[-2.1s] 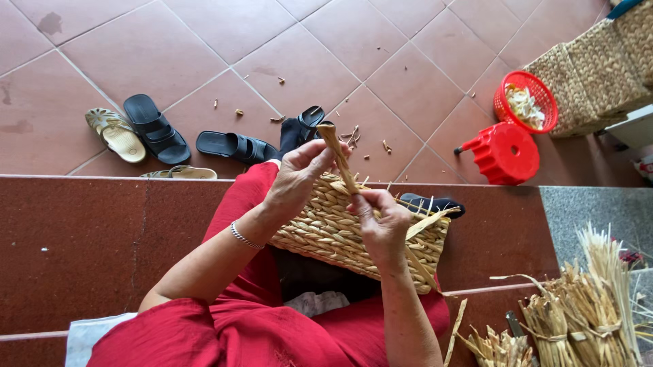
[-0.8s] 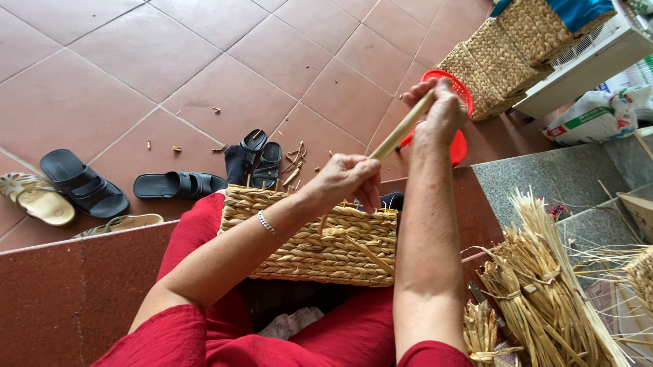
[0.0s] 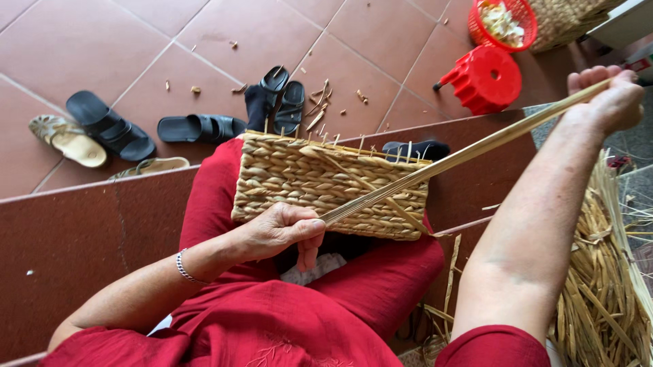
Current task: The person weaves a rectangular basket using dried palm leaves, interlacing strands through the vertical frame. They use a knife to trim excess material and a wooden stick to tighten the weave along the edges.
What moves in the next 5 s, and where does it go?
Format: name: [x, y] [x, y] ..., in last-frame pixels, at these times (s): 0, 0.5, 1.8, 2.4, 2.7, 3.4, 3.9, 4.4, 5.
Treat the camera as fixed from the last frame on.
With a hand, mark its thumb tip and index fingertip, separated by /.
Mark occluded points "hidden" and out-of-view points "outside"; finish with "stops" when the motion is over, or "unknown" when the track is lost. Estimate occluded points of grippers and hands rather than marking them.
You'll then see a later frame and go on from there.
rectangular woven basket: [332, 189] [332, 189] [338, 184] [334, 175] stops
long dried leaf strand: [459, 158] [444, 172] hidden [398, 167] [399, 170] [411, 152] [399, 151] [407, 162] [405, 167]
left hand: [319, 222]/[314, 246] [295, 215]/[307, 222] [306, 140]/[307, 129] [300, 171]/[313, 152] [310, 144]/[309, 132] [311, 145]/[313, 135] [318, 142]/[324, 141] [316, 158]/[330, 131] [308, 148]/[325, 141]
right hand: [650, 54]/[631, 50] [605, 100]/[584, 98] unknown

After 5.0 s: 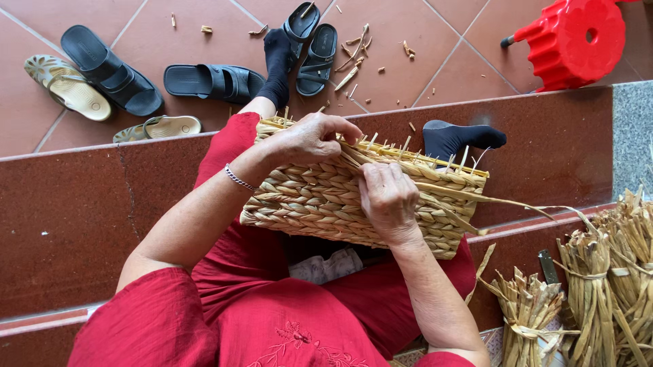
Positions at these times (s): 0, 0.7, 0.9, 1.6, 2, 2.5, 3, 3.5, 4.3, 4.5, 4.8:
long dried leaf strand: [454, 194] [464, 203] [459, 204] [456, 196] [446, 189] [460, 182] [448, 188] [425, 182] [444, 194] [431, 189] [439, 194]
left hand: [334, 147]/[356, 138] [358, 147]/[361, 130] [340, 159]/[347, 151] [355, 145]/[361, 132] [357, 150]/[374, 144] [370, 156]/[374, 141] [356, 149]/[357, 144] [366, 147]/[364, 143] [365, 156]/[360, 155] [363, 162]/[359, 161] [359, 166]/[360, 167]
right hand: [361, 173]/[364, 169] [369, 152]/[370, 143] [366, 150]/[373, 149] [384, 162]/[393, 160] [378, 174]/[384, 164] [387, 146]/[389, 141] [372, 156]/[391, 167] [428, 182]/[432, 190] [498, 222]/[507, 221] [429, 201]/[441, 191] [365, 180]/[369, 168]

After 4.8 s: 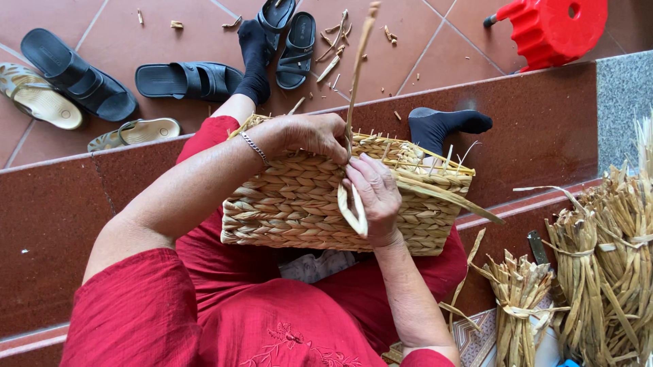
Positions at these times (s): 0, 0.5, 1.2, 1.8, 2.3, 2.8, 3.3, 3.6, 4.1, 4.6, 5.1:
long dried leaf strand: [423, 189] [425, 193] [424, 188] [433, 187] [438, 188] [445, 192] [447, 195] [459, 201] [460, 203] [468, 211] [424, 189]
left hand: [342, 164]/[344, 164] [343, 159]/[346, 158] [352, 160]/[358, 162] [308, 112]/[306, 100] [353, 137]/[318, 149] [382, 152]/[374, 151] [395, 156]/[393, 157] [386, 167]/[402, 154] [380, 151]/[378, 149] [344, 141]/[355, 120] [274, 135]/[269, 117]
right hand: [347, 180]/[350, 168] [353, 175]/[353, 152] [351, 172]/[354, 155] [358, 175]/[369, 161] [360, 171]/[377, 161] [368, 168]/[381, 160] [389, 192]/[395, 191] [390, 193]/[393, 193] [393, 188]/[400, 187] [394, 154]/[395, 153] [410, 175]/[433, 183]

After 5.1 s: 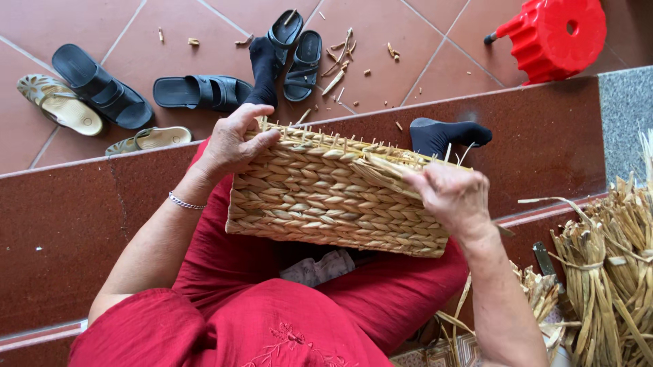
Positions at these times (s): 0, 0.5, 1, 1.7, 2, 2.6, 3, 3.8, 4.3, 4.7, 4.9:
rectangular woven basket: [342, 192] [345, 191] [323, 184] [353, 197] [352, 195] [358, 194] [355, 192] stops
long dried leaf strand: [418, 187] [437, 190] [447, 192] stops
dark metal scissors: hidden hidden [439, 323] [446, 339] [477, 309] [386, 201] [376, 194] [406, 207] [391, 189] [384, 188] [385, 189]
left hand: [276, 135]/[272, 119] [269, 120]/[268, 127] [256, 124]/[253, 129] [268, 131]/[265, 114] [339, 164]/[340, 156] [352, 150]/[349, 150] [358, 154]/[357, 152] [359, 151]/[353, 154] [353, 151]/[351, 151] [350, 152]/[354, 153] [352, 151]/[356, 151]
right hand: [404, 174]/[427, 182] [466, 188]/[485, 203] [503, 292]/[502, 295] [440, 319]/[449, 317] [469, 314]/[465, 285] [364, 212]/[385, 178] [360, 205]/[376, 173] [387, 223]/[409, 188] [371, 205]/[386, 169] [366, 203]/[381, 165] [365, 202]/[381, 165]

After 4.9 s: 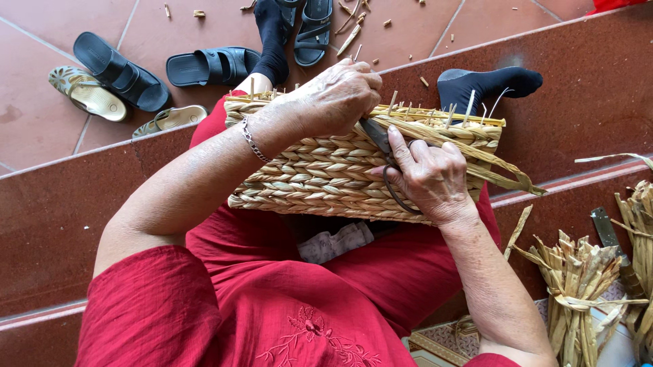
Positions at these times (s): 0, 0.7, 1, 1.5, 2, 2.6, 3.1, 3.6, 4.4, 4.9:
dark metal scissors: [392, 154] [390, 154] [390, 155] [398, 160] [420, 160] [418, 153] [415, 159] [416, 161] [353, 155] [328, 137]
left hand: [359, 113]/[364, 113] [361, 113]/[360, 114] [357, 109]/[357, 113] [357, 45]/[361, 38] [369, 109]/[364, 112] [360, 101]/[368, 88] [380, 113]/[383, 97] [387, 117]/[395, 105] [301, 108]/[301, 108] [305, 106]/[306, 105]
right hand: [375, 170]/[391, 127] [374, 172]/[391, 126] [371, 170]/[388, 125] [385, 179]/[401, 133] [401, 179]/[422, 134] [404, 174]/[424, 128] [398, 181]/[415, 139] [399, 174]/[419, 135] [358, 180]/[365, 132] [337, 164]/[338, 116]

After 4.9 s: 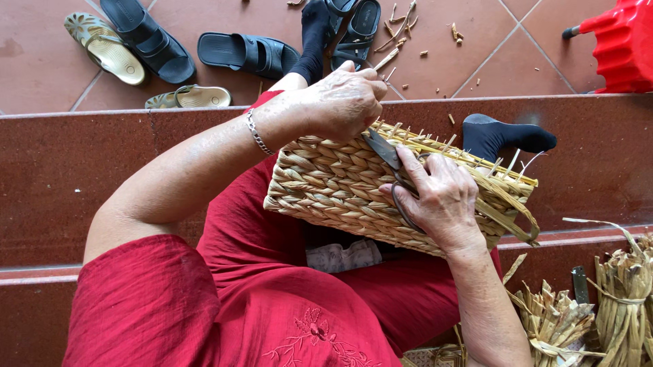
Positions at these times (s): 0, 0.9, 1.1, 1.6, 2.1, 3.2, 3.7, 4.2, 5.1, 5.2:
rectangular woven basket: [396, 189] [395, 190] [396, 191] [396, 189] [392, 185] [389, 191] [401, 187] [387, 178] [380, 169] [384, 173]
long dried leaf strand: [482, 186] [482, 186] [482, 186] [482, 186] [482, 186] [482, 186] [482, 186] [482, 186] [449, 202] [460, 199]
dark metal scissors: [399, 170] [391, 164] [397, 163] [389, 163] [472, 193] [490, 309] [491, 320] [492, 335] hidden hidden
left hand: [362, 127]/[361, 126] [360, 129]/[367, 131] [355, 130]/[357, 133] [360, 125]/[363, 122] [311, 101]/[311, 83] [300, 165]/[282, 126] [317, 150]/[296, 109] [313, 116]/[307, 73] [424, 170]/[435, 166] [424, 175]/[444, 171]
right hand: [384, 190]/[399, 147] [379, 181]/[390, 140] [384, 183]/[395, 142] [375, 180]/[386, 138] [448, 198]/[475, 166] [479, 306]/[507, 301] [494, 259]/[505, 250] [419, 279]/[439, 272] [464, 217]/[477, 215] [480, 209]/[493, 207]

